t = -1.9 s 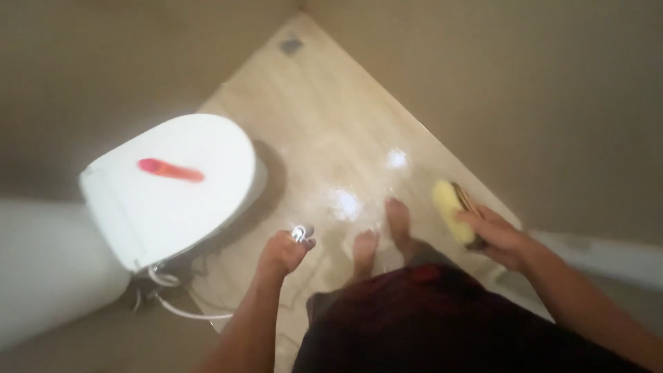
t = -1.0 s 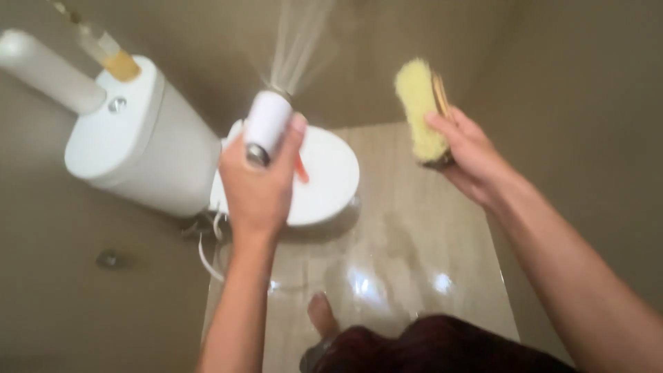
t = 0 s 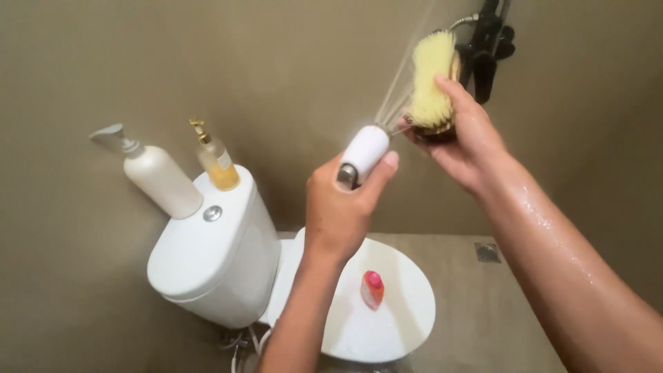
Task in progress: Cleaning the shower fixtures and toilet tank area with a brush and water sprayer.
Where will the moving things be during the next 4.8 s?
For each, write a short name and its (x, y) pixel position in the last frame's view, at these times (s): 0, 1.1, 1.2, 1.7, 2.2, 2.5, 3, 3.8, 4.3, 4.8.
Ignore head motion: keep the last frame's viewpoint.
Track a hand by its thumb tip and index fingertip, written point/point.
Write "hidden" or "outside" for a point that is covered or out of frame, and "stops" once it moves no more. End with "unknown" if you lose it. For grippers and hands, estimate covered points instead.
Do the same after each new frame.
wooden scrub brush with yellow bristles: (435, 85) (376, 173) (374, 193) (376, 334) (313, 372) outside outside outside outside outside
white handheld bidet sprayer: (364, 154) (276, 240) (284, 262) (245, 364) outside outside (106, 347) outside outside hidden
left hand: (393, 158)/(380, 179) (283, 253)/(286, 264) (287, 280)/(295, 274) outside/(259, 371) outside outside (119, 358)/(116, 340) outside outside unknown
right hand: (445, 79)/(425, 88) (382, 163)/(364, 168) (384, 180)/(366, 185) (383, 324)/(374, 325) (310, 361)/(313, 365) (280, 370)/(287, 370) outside outside outside unknown

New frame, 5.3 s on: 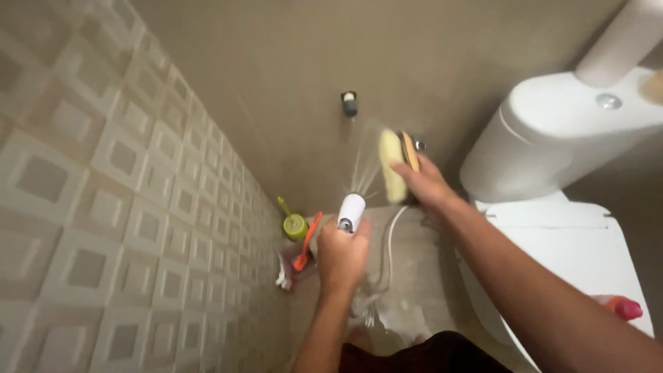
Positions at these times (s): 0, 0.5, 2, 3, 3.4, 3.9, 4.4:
wooden scrub brush with yellow bristles: (398, 165) (420, 185) outside outside outside (566, 366) outside
white handheld bidet sprayer: (350, 212) (380, 186) (545, 307) outside (657, 308) (460, 172) (400, 155)
left hand: (365, 222)/(356, 226) (387, 195)/(374, 200) (524, 305)/(521, 300) outside (662, 328)/(640, 319) (458, 189)/(462, 182) (398, 158)/(405, 153)
right hand: (393, 162)/(393, 159) (420, 178)/(417, 178) outside outside outside (585, 367)/(561, 358) outside

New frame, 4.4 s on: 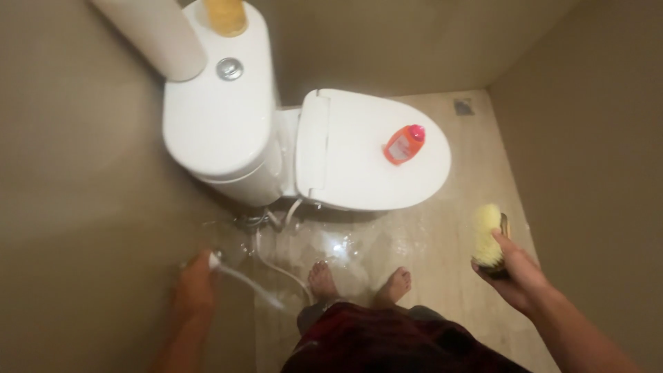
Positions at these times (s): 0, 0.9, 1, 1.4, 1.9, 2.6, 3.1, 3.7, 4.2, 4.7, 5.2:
wooden scrub brush with yellow bristles: (490, 239) (584, 174) (615, 154) outside outside outside outside outside outside outside outside
left hand: (214, 266)/(209, 253) (486, 85)/(479, 96) (553, 28)/(549, 33) outside outside outside outside outside outside outside outside
right hand: (496, 232)/(482, 237) (597, 171)/(577, 169) (632, 151)/(605, 150) outside outside outside outside outside outside outside outside

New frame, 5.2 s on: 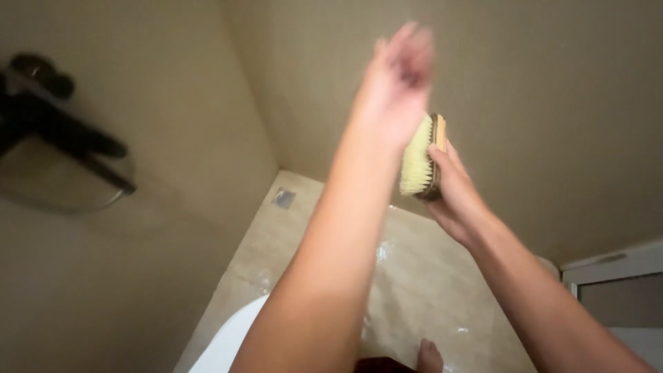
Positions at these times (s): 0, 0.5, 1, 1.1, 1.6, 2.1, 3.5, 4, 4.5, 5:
wooden scrub brush with yellow bristles: (424, 156) (397, 84) (373, 74) (373, 66) (391, 68) (385, 94) hidden hidden outside outside
left hand: (381, 41)/(415, 27) (331, 36)/(323, 25) (358, 53)/(351, 50) (365, 57)/(366, 54) (315, 15)/(325, 11) (310, 36)/(326, 56) unknown
right hand: (432, 147)/(425, 131) (408, 76)/(399, 57) (385, 68)/(378, 44) (378, 65)/(363, 46) (402, 55)/(388, 39) (403, 83)/(368, 99) (208, 235)/(196, 210) (329, 194)/(321, 188) (258, 123)/(245, 121) outside

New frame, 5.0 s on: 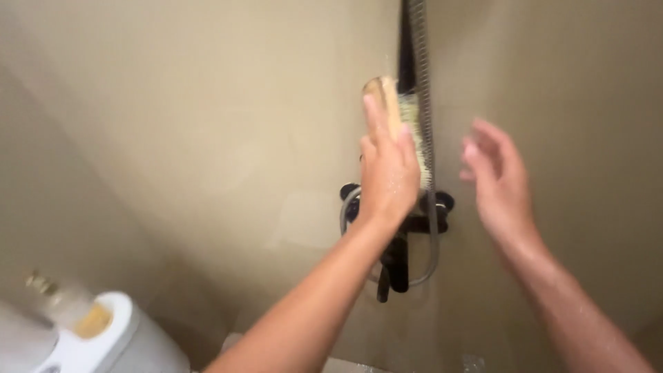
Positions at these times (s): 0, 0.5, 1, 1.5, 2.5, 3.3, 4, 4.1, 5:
wooden scrub brush with yellow bristles: (398, 130) (390, 106) (385, 168) (369, 210) (345, 184) (371, 191) (362, 166) (367, 183) (340, 183)
flexible metal shower hose: (434, 249) (434, 249) (434, 249) (418, 223) (418, 213) (417, 207) (411, 197) (416, 215) (426, 220)
left hand: (404, 122)/(362, 90) (399, 113)/(365, 79) (392, 170)/(364, 149) (370, 194)/(349, 166) (359, 195)/(348, 165) (372, 182)/(360, 159) (374, 175)/(357, 159) (374, 178)/(353, 175) (359, 176)/(344, 189)
right hand: (470, 154)/(473, 130) (424, 85)/(411, 76) (416, 69)/(408, 68) (422, 61)/(400, 73) (417, 62)/(400, 81) (407, 65)/(397, 81) (412, 72)/(399, 87) (411, 70)/(399, 85) (416, 72)/(404, 89)

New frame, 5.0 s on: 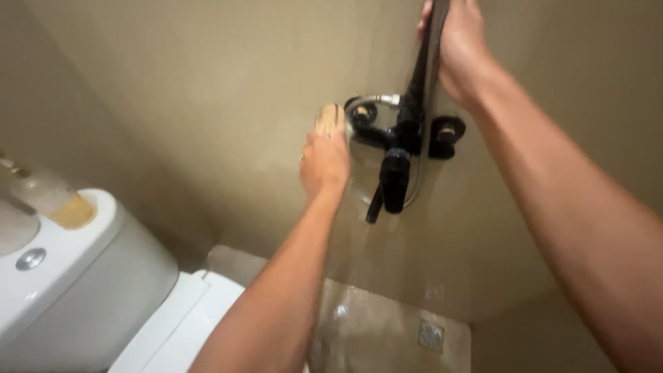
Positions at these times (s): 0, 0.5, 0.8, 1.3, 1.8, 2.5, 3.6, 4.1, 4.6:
wooden scrub brush with yellow bristles: (331, 133) (376, 157) (378, 183) (415, 172) (436, 145) (386, 166) (362, 181) (351, 227) outside
flexible metal shower hose: (422, 171) (415, 172) (441, 160) (476, 162) (468, 171) (449, 173) (433, 192) (424, 190) (396, 200)
left hand: (356, 128)/(335, 139) (377, 146)/(355, 150) (391, 181)/(359, 177) (433, 183)/(410, 156) (429, 176)/(400, 156) (382, 161)/(360, 169) (356, 166)/(354, 175) (346, 211)/(348, 199) outside
right hand: outside/(428, 10) (436, 56)/(428, 27) (438, 154)/(443, 153) (479, 161)/(482, 168) (473, 170)/(470, 181) (451, 177)/(450, 192) (424, 188)/(422, 198) (417, 191)/(413, 198) (371, 314)/(374, 293)

